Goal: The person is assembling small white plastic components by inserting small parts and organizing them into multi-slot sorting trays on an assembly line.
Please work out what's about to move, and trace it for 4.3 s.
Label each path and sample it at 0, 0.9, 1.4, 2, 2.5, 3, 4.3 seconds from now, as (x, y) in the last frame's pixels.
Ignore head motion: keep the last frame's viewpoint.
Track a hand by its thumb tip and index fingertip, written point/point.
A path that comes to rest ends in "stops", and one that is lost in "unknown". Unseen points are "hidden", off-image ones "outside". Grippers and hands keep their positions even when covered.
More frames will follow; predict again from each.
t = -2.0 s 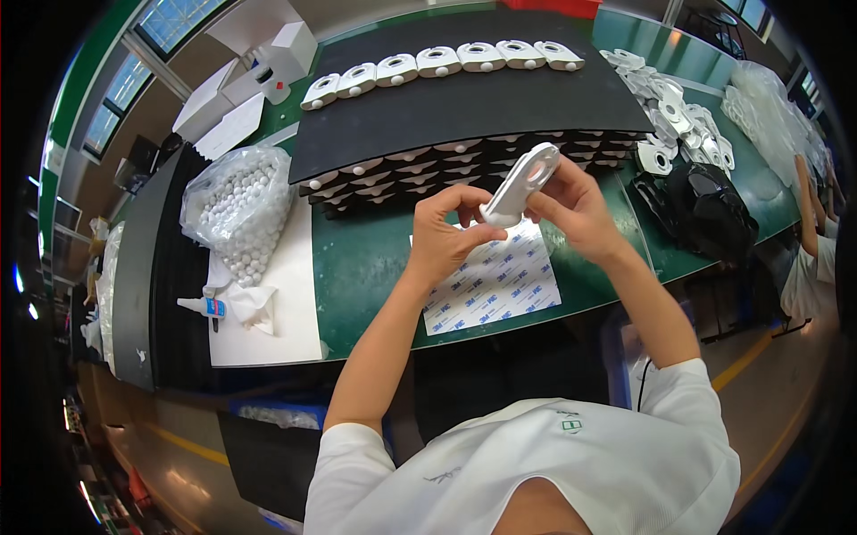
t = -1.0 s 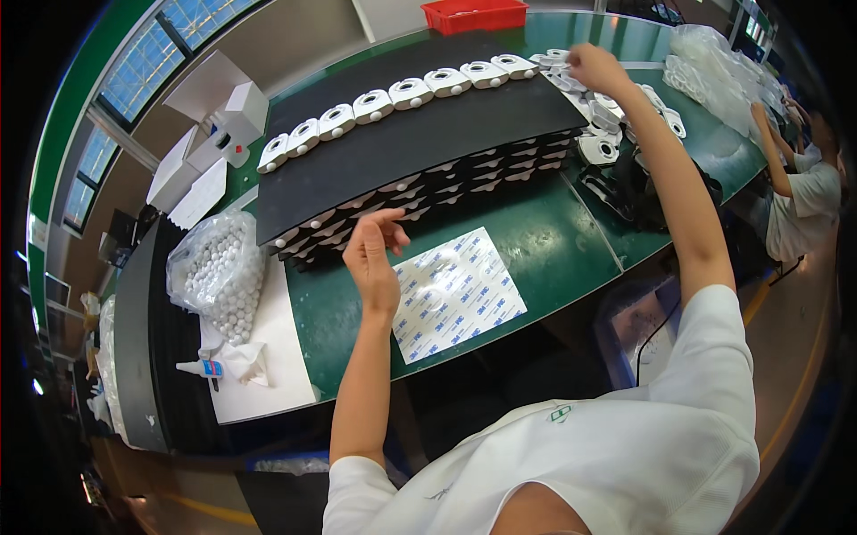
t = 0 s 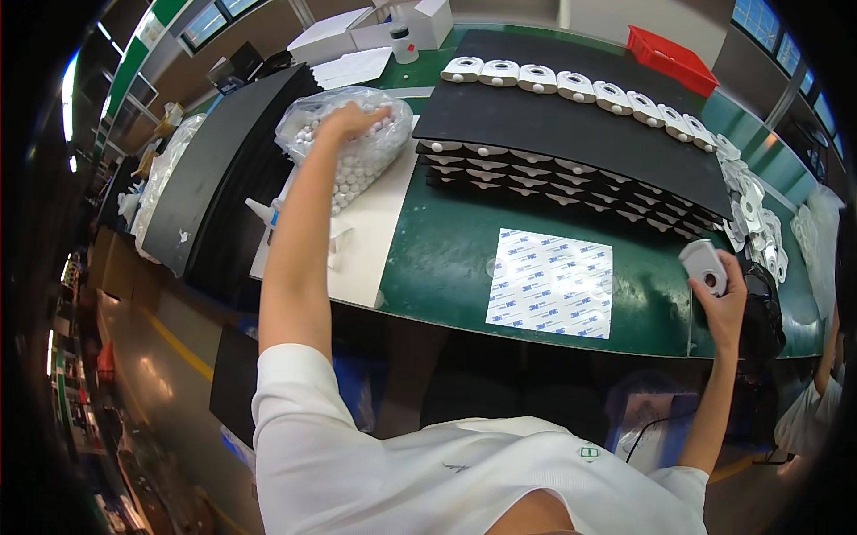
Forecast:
white plastic housing: (703, 267) (670, 258) (666, 253) (578, 240) (582, 243) (618, 234) (616, 209)
handful of small white round caps: hidden (316, 110) (320, 111) (534, 213) (522, 213) (524, 220) (542, 223)
left hand: (387, 112)/(354, 115) (320, 91)/(322, 103) (309, 90)/(326, 85) (543, 189)/(546, 200) (537, 189)/(555, 185) (544, 196)/(559, 186) (564, 217)/(569, 200)
right hand: (696, 280)/(712, 254) (675, 267)/(678, 259) (674, 267)/(674, 256) (587, 249)/(584, 240) (594, 249)/(592, 241) (615, 243)/(608, 224) (615, 218)/(608, 202)

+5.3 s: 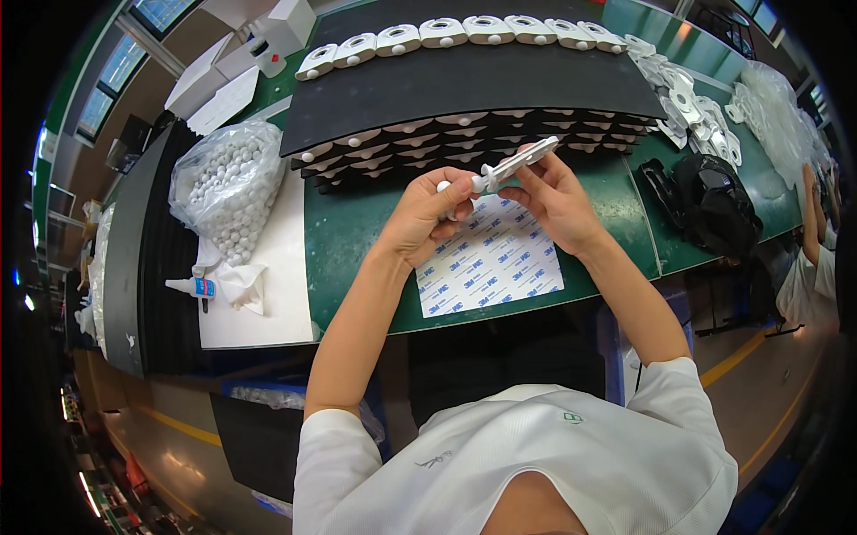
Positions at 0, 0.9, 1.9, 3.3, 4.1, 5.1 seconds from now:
white plastic housing: (517, 163) (316, 101) (308, 104) stops
white plastic housing: hidden hidden hidden (689, 102) (620, 163) (488, 192)
handful of small white round caps: (450, 199) (429, 191) (315, 178) (413, 162) (409, 175) (427, 191)
left hand: (471, 180)/(473, 184) (411, 139)/(439, 164) (287, 155)/(281, 144) (405, 123)/(428, 122) (397, 132)/(422, 144) (422, 150)/(443, 155)
right hand: (524, 167)/(513, 154) (315, 86)/(327, 78) (625, 94)/(645, 76) (700, 106)/(705, 101) (637, 154)/(640, 154) (506, 200)/(501, 192)

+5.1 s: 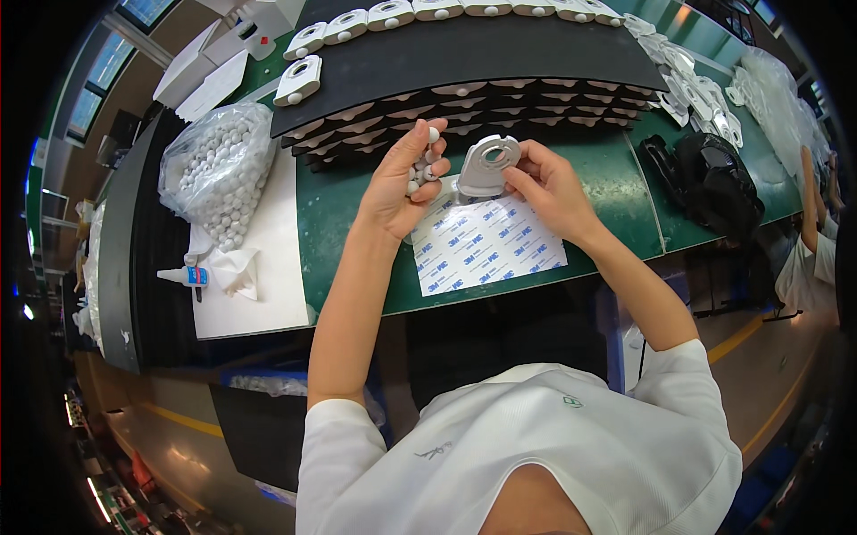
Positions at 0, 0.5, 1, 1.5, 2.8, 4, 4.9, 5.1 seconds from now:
white plastic housing: (487, 166) (496, 167) (524, 155) (517, 191) (456, 87) (347, 60) stops
white plastic housing: hidden hidden hidden hidden hidden (693, 97) (633, 111) (514, 160)
handful of small white round caps: (424, 165) (426, 165) (428, 169) (437, 176) (440, 173) (418, 167) (428, 162) (427, 168)
left hand: (418, 122)/(441, 128) (433, 132)/(442, 122) (447, 143)/(450, 120) (456, 145)/(465, 134) (452, 140)/(450, 156) (410, 124)/(431, 134) (425, 125)/(442, 132) (429, 128)/(441, 127)
right hand: (507, 173)/(501, 165) (514, 171)/(510, 165) (524, 166)/(513, 153) (540, 195)/(552, 187) (478, 98)/(470, 67) (698, 103)/(701, 100) (644, 128)/(639, 115) (531, 173)/(524, 157)

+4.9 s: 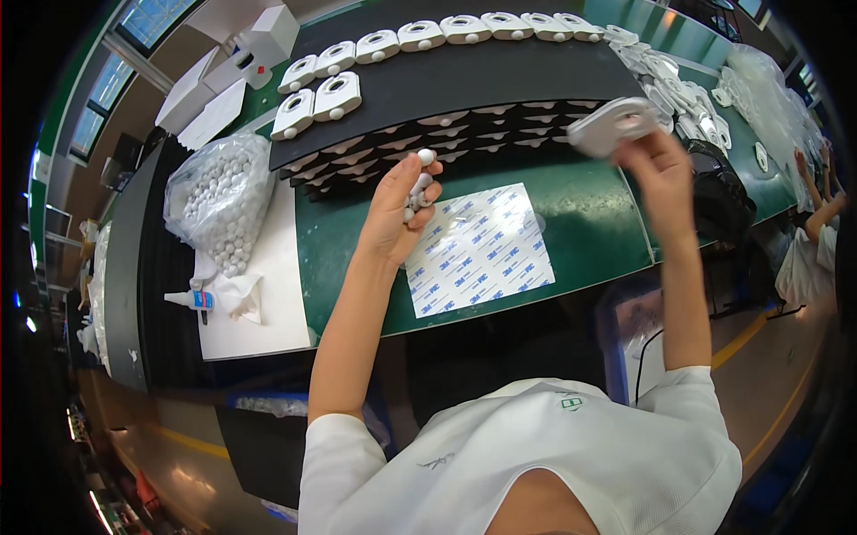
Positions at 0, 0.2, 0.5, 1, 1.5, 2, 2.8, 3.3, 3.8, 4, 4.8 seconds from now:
white plastic housing: (612, 127) (500, 185) (474, 200) (477, 202) (527, 169) (509, 220) (517, 173) (479, 164) (397, 79) stops
handful of small white round caps: (418, 191) (417, 196) (413, 202) (418, 197) (424, 203) (434, 200) (442, 200) (432, 202) (417, 200) (411, 208) (418, 195)
left hand: (413, 156)/(430, 162) (417, 158)/(429, 157) (424, 164)/(429, 151) (416, 157)/(430, 155) (437, 171)/(443, 155) (457, 186)/(461, 170) (471, 196)/(468, 184) (466, 211)/(452, 199) (404, 151)/(428, 167) (419, 175)/(425, 163) (406, 153)/(436, 168)
right hand: (624, 143)/(619, 130) (516, 196)/(509, 181) (491, 205)/(487, 193) (496, 205)/(492, 193) (523, 182)/(515, 169) (531, 221)/(533, 221) (518, 181)/(512, 165) (490, 178)/(479, 150) (402, 67)/(412, 73) (422, 58)/(426, 53) (684, 100)/(676, 76)

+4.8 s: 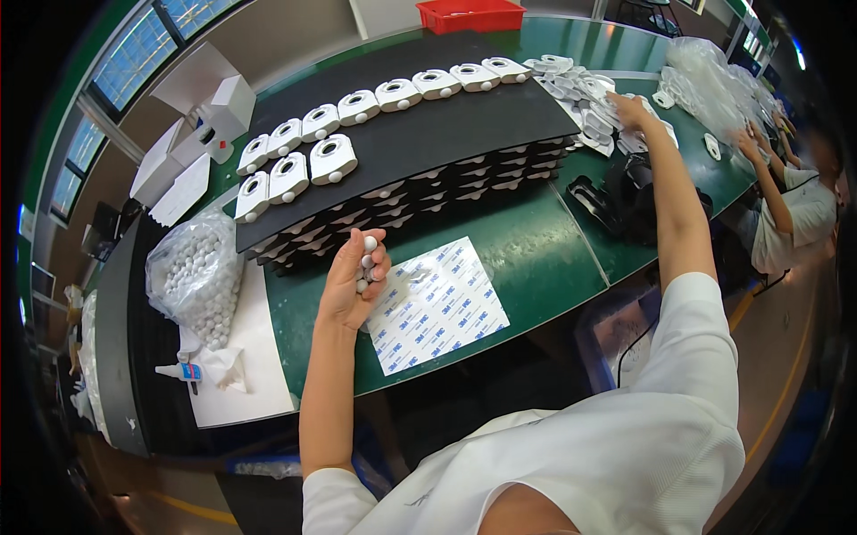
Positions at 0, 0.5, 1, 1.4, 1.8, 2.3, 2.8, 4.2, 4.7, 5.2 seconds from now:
white plastic housing: hidden (611, 91) (415, 258) (419, 257) (411, 271) (446, 223) (441, 229) (364, 143) stops
left hand: (349, 229)/(378, 238) (375, 239)/(378, 225) (361, 234)/(372, 223) (366, 238)/(372, 223) (369, 237)/(378, 219) (400, 253)/(400, 234) (414, 265)/(408, 247) (347, 235)/(365, 230) (366, 248)/(369, 228) (342, 233)/(370, 233)
right hand: (618, 111)/(607, 89) (623, 97)/(621, 92) (436, 256)/(431, 249) (437, 255)/(432, 249) (432, 264)/(427, 254) (455, 226)/(441, 219) (452, 231)/(438, 222) (366, 127)/(377, 124) (513, 66)/(510, 52) (616, 124)/(623, 121)

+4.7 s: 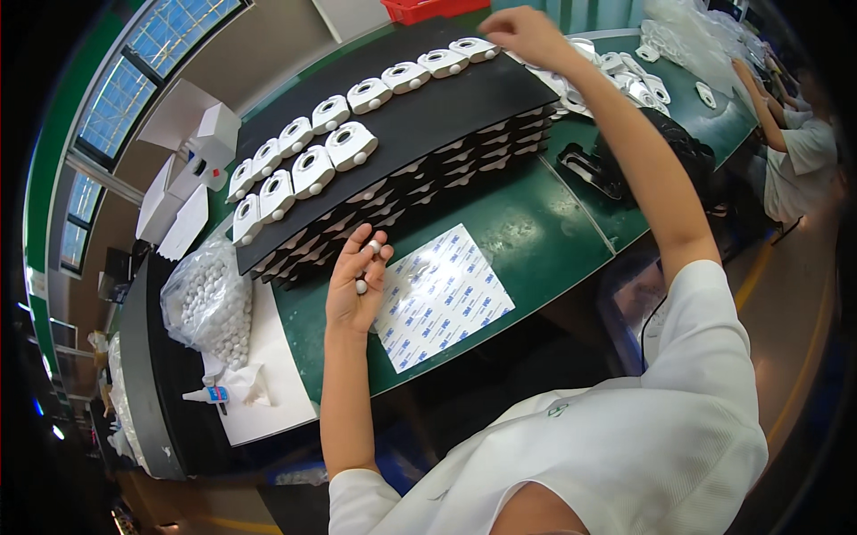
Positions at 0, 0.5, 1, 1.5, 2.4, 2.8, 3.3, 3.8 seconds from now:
white plastic housing: hidden (604, 78) (504, 145) (421, 237) (417, 261) (451, 210) (449, 255) (446, 204)
left hand: (365, 249)/(366, 227) (339, 237)/(367, 233) (363, 240)/(367, 229) (358, 236)/(367, 223) (363, 239)/(369, 222) (378, 242)/(384, 237) (381, 239)/(392, 227) (403, 252)/(400, 232)
right hand: (487, 41)/(483, 28) (609, 85)/(616, 81) (522, 154)/(517, 149) (435, 249)/(430, 238) (433, 257)/(427, 247) (449, 226)/(437, 215) (463, 253)/(467, 252) (446, 219)/(436, 203)

